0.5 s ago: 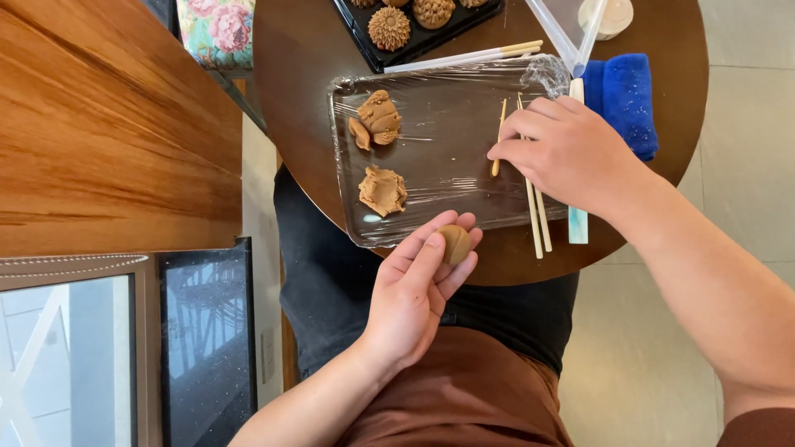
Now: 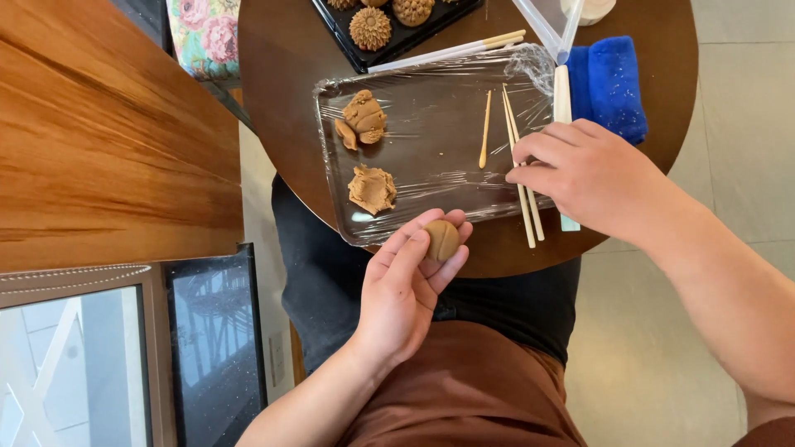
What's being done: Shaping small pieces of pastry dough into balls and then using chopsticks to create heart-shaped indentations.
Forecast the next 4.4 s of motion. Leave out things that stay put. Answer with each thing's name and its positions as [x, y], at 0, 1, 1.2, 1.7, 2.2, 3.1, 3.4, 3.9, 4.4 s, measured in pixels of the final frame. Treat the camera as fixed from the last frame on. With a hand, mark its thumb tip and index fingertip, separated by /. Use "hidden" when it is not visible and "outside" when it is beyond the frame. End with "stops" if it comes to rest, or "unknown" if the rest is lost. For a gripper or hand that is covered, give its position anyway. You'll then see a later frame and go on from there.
pair of pointed wooden chopsticks: [520, 171] [562, 176] [643, 100] [620, 119] [632, 134] [735, 144] [737, 150] [728, 113] [750, 113]
left hand: [422, 235]/[440, 215] [405, 234]/[424, 204] [405, 233]/[425, 204] [412, 235]/[432, 206] [413, 236]/[435, 210] [421, 238]/[444, 213] stops
right hand: [549, 173]/[512, 175] [557, 172]/[543, 170] [585, 130]/[592, 120] [574, 129]/[568, 133] [584, 141]/[575, 150] [719, 128]/[713, 128] [728, 135]/[720, 133] [722, 98]/[714, 96] [743, 96]/[733, 97]

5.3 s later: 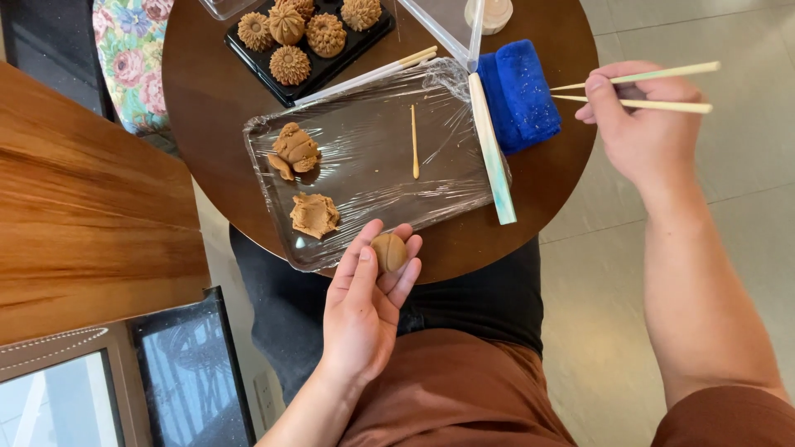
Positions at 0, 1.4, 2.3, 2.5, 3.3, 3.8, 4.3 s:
grooved brown dough ball: [389, 252] [388, 250] [374, 245] [374, 245] [364, 231] [376, 213] [376, 191]
pair of pointed wooden chopsticks: [629, 91] [627, 95] [448, 169] [447, 169] [427, 170] stops
left hand: [366, 255]/[377, 225] [366, 253]/[375, 220] [376, 281]/[357, 218] [364, 274]/[356, 215] [351, 248]/[344, 207] [354, 246]/[340, 198] [115, 324]/[117, 300]
right hand: [597, 77]/[590, 85] [599, 80]/[594, 83] [453, 161]/[446, 162] [458, 163]/[442, 160] [396, 230]/[386, 221] [384, 212]/[381, 204] [376, 198]/[381, 180]

